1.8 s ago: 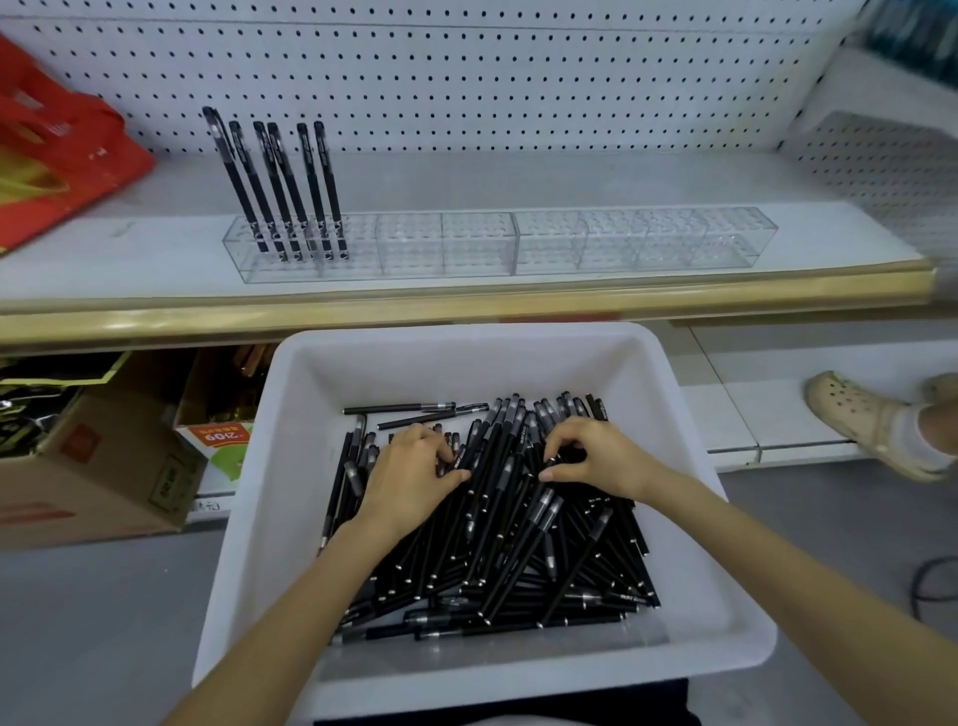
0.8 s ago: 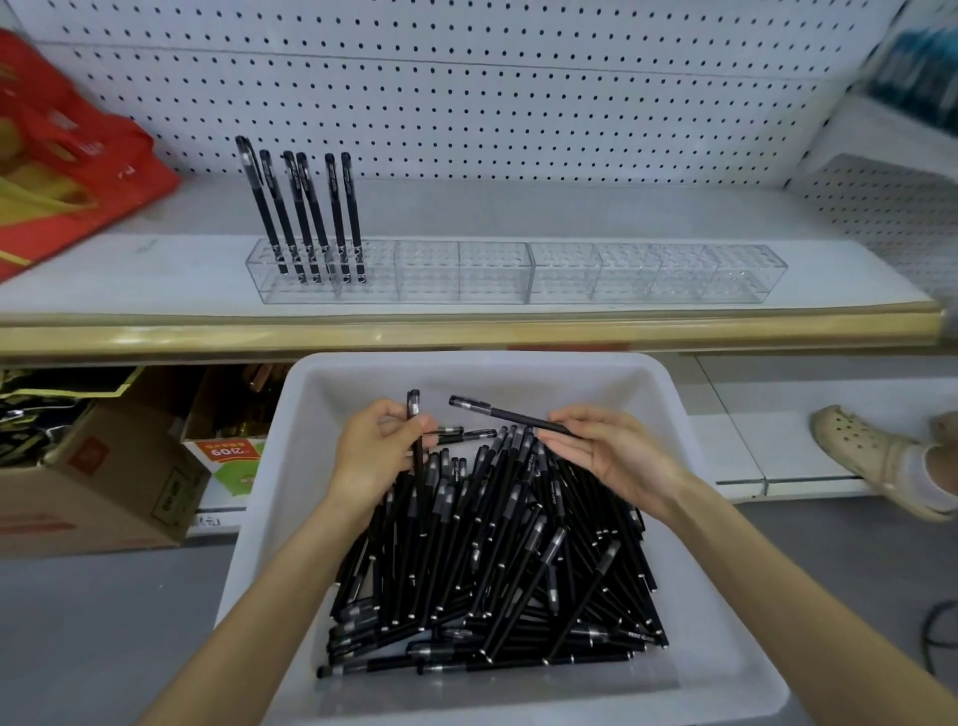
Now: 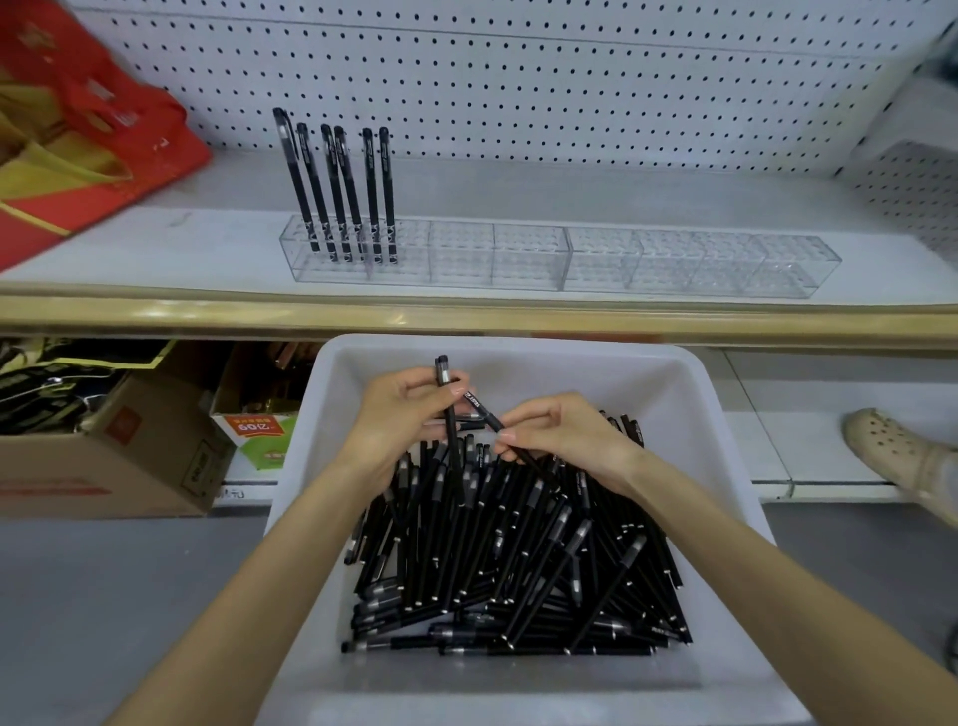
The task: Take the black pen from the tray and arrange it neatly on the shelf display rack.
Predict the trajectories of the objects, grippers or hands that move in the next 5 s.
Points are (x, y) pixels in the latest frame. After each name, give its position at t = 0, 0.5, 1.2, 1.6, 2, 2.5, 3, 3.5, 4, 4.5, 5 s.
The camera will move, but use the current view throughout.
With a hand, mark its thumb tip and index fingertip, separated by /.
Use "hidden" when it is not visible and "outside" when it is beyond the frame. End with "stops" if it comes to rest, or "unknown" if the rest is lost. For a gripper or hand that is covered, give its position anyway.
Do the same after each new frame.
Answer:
black capped gel pen: (506, 437) (474, 285) (412, 144) (403, 194) stops
black capped gel pen: (451, 424) (364, 322) (357, 263) (355, 263) (358, 265) (382, 259) (395, 253) (468, 139) (422, 169) (424, 196) (422, 197)
left hand: (465, 385)/(469, 377) (368, 271)/(373, 288) (373, 231)/(365, 244) (373, 232)/(362, 248) (372, 223)/(360, 246) (389, 229)/(395, 229) (401, 196)/(392, 229) (413, 260)/(398, 222) (417, 276)/(399, 246) (420, 272)/(401, 225) (452, 353)/(434, 299)
right hand: (499, 438)/(489, 434) (465, 274)/(466, 253) (401, 143)/(421, 122) (392, 199)/(406, 176) (397, 206)/(409, 187) (443, 234)/(440, 218) (390, 273)/(391, 267) (467, 151)/(470, 139) (418, 181)/(427, 170) (419, 212)/(429, 203) (484, 258)/(487, 242)

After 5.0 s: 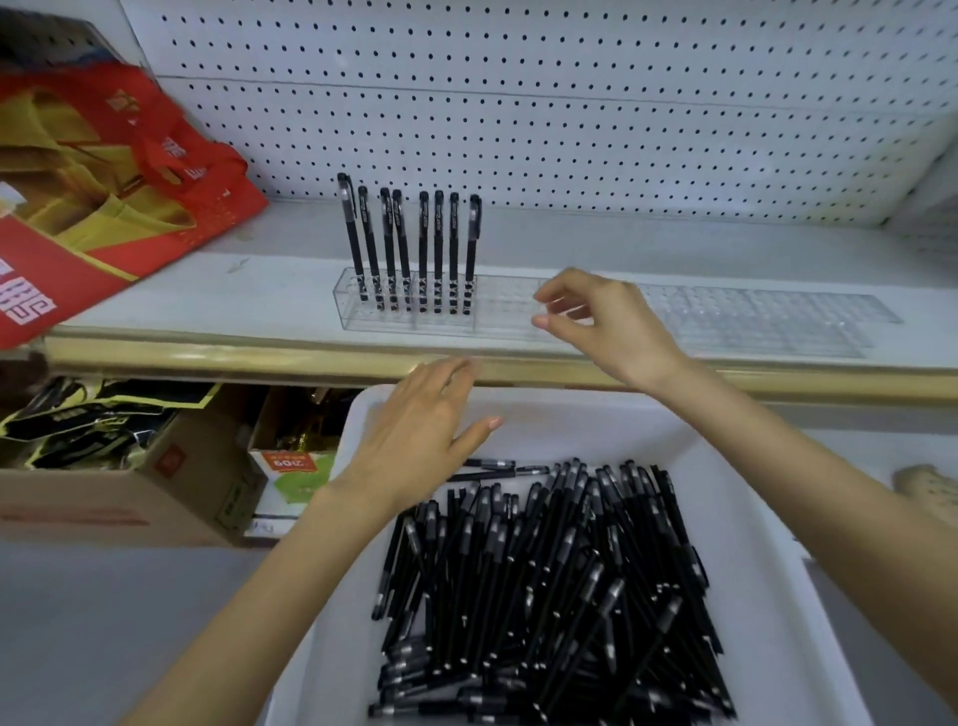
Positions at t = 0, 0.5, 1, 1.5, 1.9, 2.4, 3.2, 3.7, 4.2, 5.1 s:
black capped gel pen: hidden hidden hidden (660, 565) (666, 564) (616, 446) (498, 221) (486, 256) stops
black capped gel pen: hidden hidden hidden hidden (423, 588) (474, 451) (446, 318) (442, 328) (471, 320) (516, 210)
left hand: (502, 414)/(482, 355) (525, 542)/(493, 483) (483, 555)/(457, 512) (483, 553)/(448, 546) (476, 556)/(464, 573) (478, 491)/(481, 476) (460, 361)/(463, 351) (455, 370)/(457, 357) (478, 363)/(484, 351) (502, 339)/(473, 309)
right hand: (534, 318)/(537, 303) (626, 558)/(642, 513) (645, 554)/(662, 516) (643, 553)/(655, 547) (651, 542)/(659, 539) (607, 433)/(608, 427) (484, 218)/(507, 210) (471, 259)/(491, 250) (508, 259)/(508, 259) (504, 215)/(516, 211)

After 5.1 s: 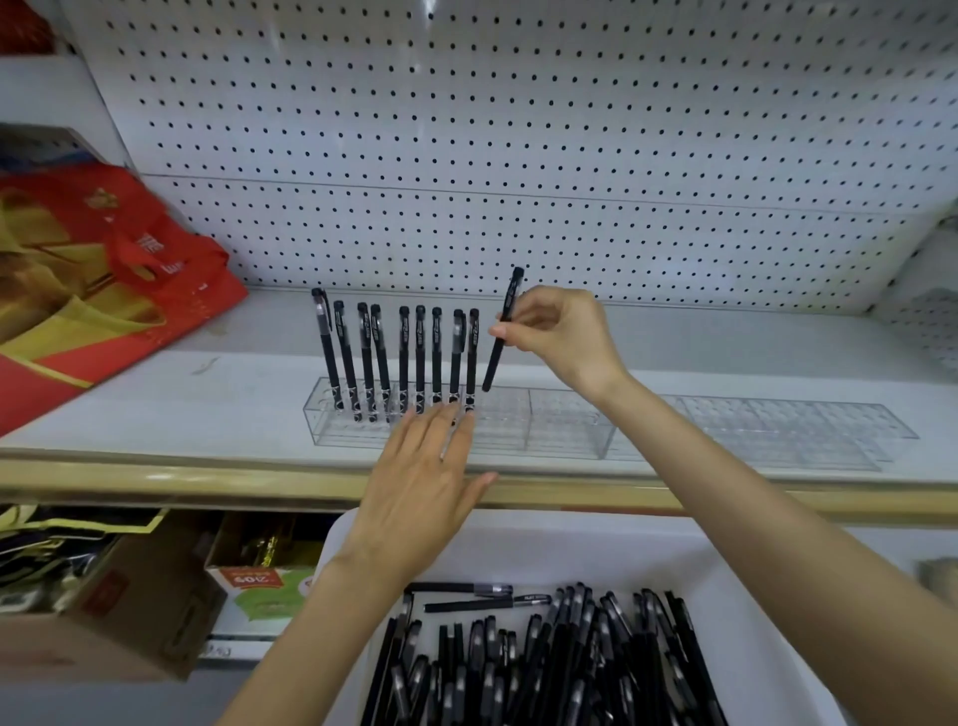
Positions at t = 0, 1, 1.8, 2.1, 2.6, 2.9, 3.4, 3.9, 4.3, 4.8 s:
black capped gel pen: (503, 329) (490, 368) stops
black capped gel pen: hidden hidden hidden hidden hidden hidden (626, 625) (545, 353) (527, 333) (507, 369)
black capped gel pen: hidden hidden hidden hidden hidden hidden (525, 596) (449, 459) (459, 462) (460, 463)
left hand: (489, 467)/(457, 425) (487, 458)/(464, 405) (532, 663)/(499, 583) (526, 717)/(483, 665) (558, 662)/(527, 680) (553, 666)/(529, 702) (525, 616)/(532, 621) (457, 503)/(448, 485) (465, 497)/(454, 484) (467, 497)/(458, 485)
right hand: (490, 331)/(503, 327) (490, 378)/(495, 358) (601, 683)/(600, 581) outside/(638, 655) (642, 657)/(664, 651) (626, 641)/(650, 650) (620, 614)/(628, 629) (528, 364)/(557, 353) (512, 339)/(534, 329) (492, 380)/(513, 365)

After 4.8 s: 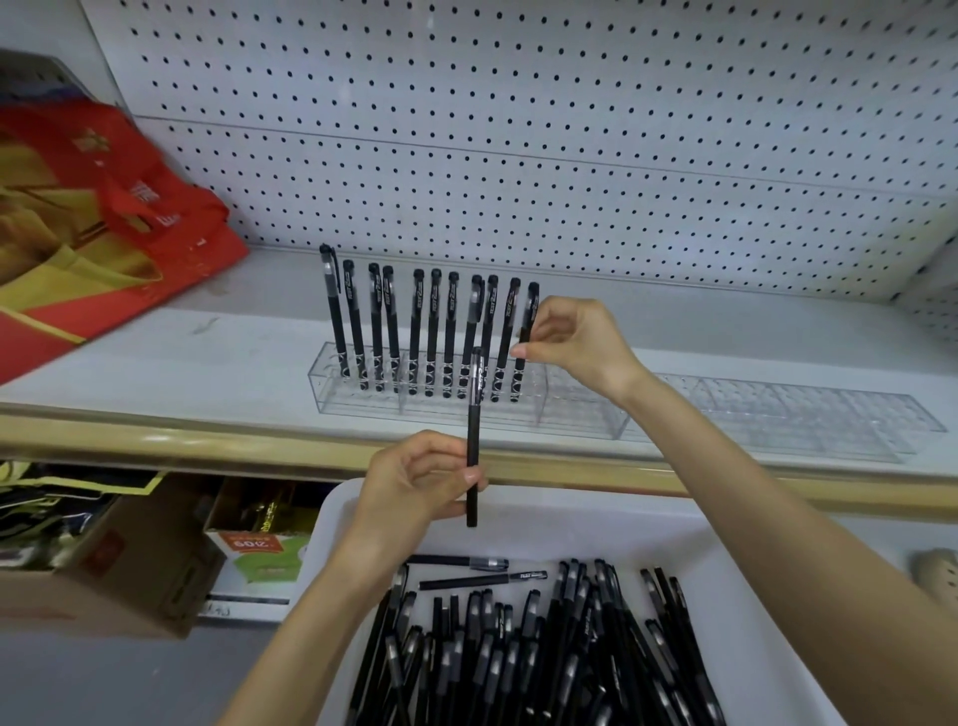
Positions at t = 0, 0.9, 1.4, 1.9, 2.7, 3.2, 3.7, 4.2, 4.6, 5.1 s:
black capped gel pen: (473, 437) (497, 433) (536, 412) (572, 297) (543, 343) stops
left hand: (479, 473)/(470, 459) (500, 470)/(499, 457) (535, 451)/(537, 431) (534, 431)/(494, 392) (533, 441)/(494, 393) (539, 441)/(509, 371) (562, 485)/(536, 414) (549, 671)/(524, 607) (555, 646)/(519, 628) (557, 617)/(547, 641)
right hand: (508, 353)/(531, 338) (559, 358)/(555, 358) (537, 384)/(544, 386) (572, 280)/(588, 278) (536, 333)/(551, 328) (545, 345)/(554, 335) (606, 459)/(609, 398) (620, 678)/(627, 600) (620, 659)/(641, 623) (622, 649)/(647, 649)

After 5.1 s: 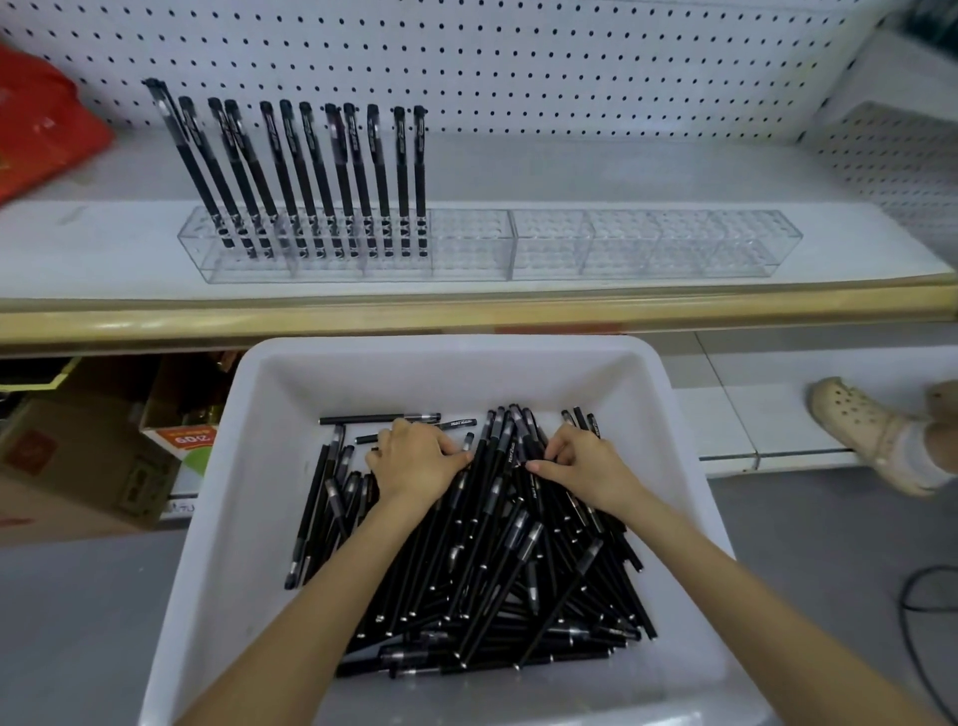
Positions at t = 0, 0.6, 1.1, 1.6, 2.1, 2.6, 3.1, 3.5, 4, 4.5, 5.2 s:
black capped gel pen: hidden (536, 432) (514, 348) (481, 220) (470, 108) (444, 158) (437, 184) stops
black capped gel pen: hidden (447, 452) (435, 376) (401, 293) (390, 265) (380, 275) (380, 278) (379, 276) (419, 281) (445, 239) (482, 126)
left hand: (471, 447)/(460, 464) (452, 415)/(454, 422) (452, 342)/(443, 320) (404, 252)/(403, 217) (409, 239)/(403, 211) (386, 242)/(380, 224) (387, 246)/(384, 232) (387, 246)/(382, 231) (425, 249)/(426, 236) (446, 271)/(453, 264) (437, 276)/(414, 220)
right hand: (526, 462)/(549, 460) (537, 436)/(538, 449) (499, 373)/(511, 366) (473, 249)/(454, 240) (457, 143)/(461, 134) (434, 187)/(446, 170) (432, 212)/(436, 199) (432, 210)/(440, 201) (443, 203)/(433, 198) (454, 163)/(448, 171) (479, 106)/(490, 91)

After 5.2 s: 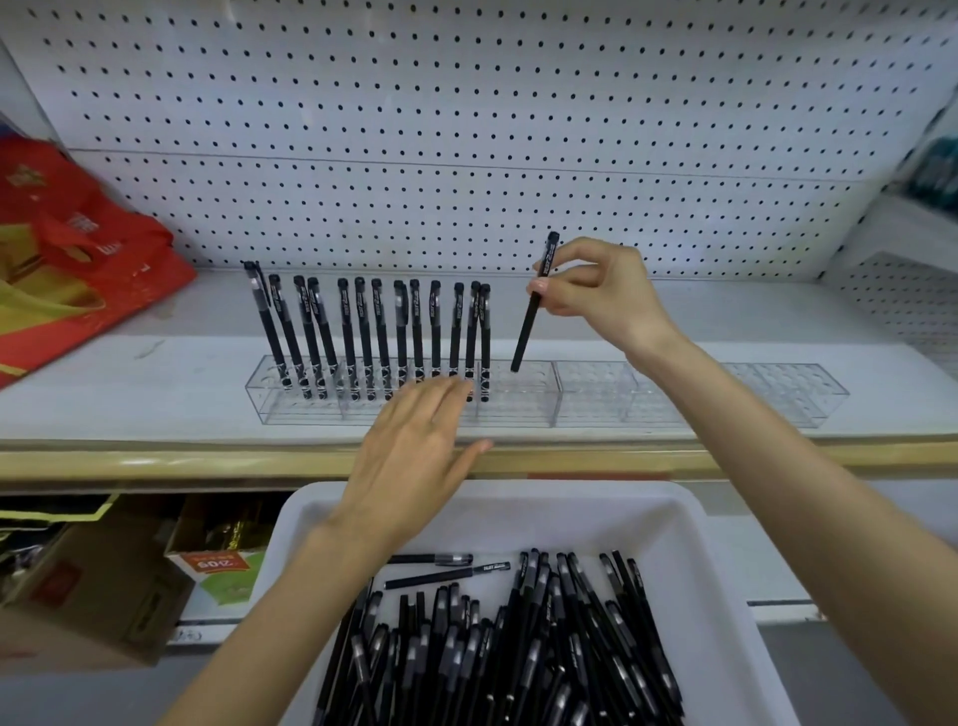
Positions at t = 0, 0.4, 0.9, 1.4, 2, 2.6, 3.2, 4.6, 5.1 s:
black capped gel pen: (534, 302) (517, 312) (504, 342) stops
black capped gel pen: hidden hidden hidden hidden hidden hidden (585, 664) (573, 508) (574, 352)
black capped gel pen: hidden hidden hidden hidden hidden hidden hidden (478, 513) (468, 421)
left hand: (488, 438)/(465, 378) (484, 447)/(456, 396) (488, 448)/(458, 398) (498, 450)/(483, 384) (481, 649)/(461, 576) (484, 725)/(440, 687) (478, 711)/outside (494, 519)/(503, 482) (484, 418)/(474, 393)
right hand: (532, 286)/(543, 275) (513, 296)/(526, 287) (496, 332)/(508, 322) (528, 374)/(538, 338) (566, 659)/(573, 571) (565, 686)/(595, 630) (562, 632)/(585, 653) (552, 514)/(554, 502) (564, 344)/(573, 345)

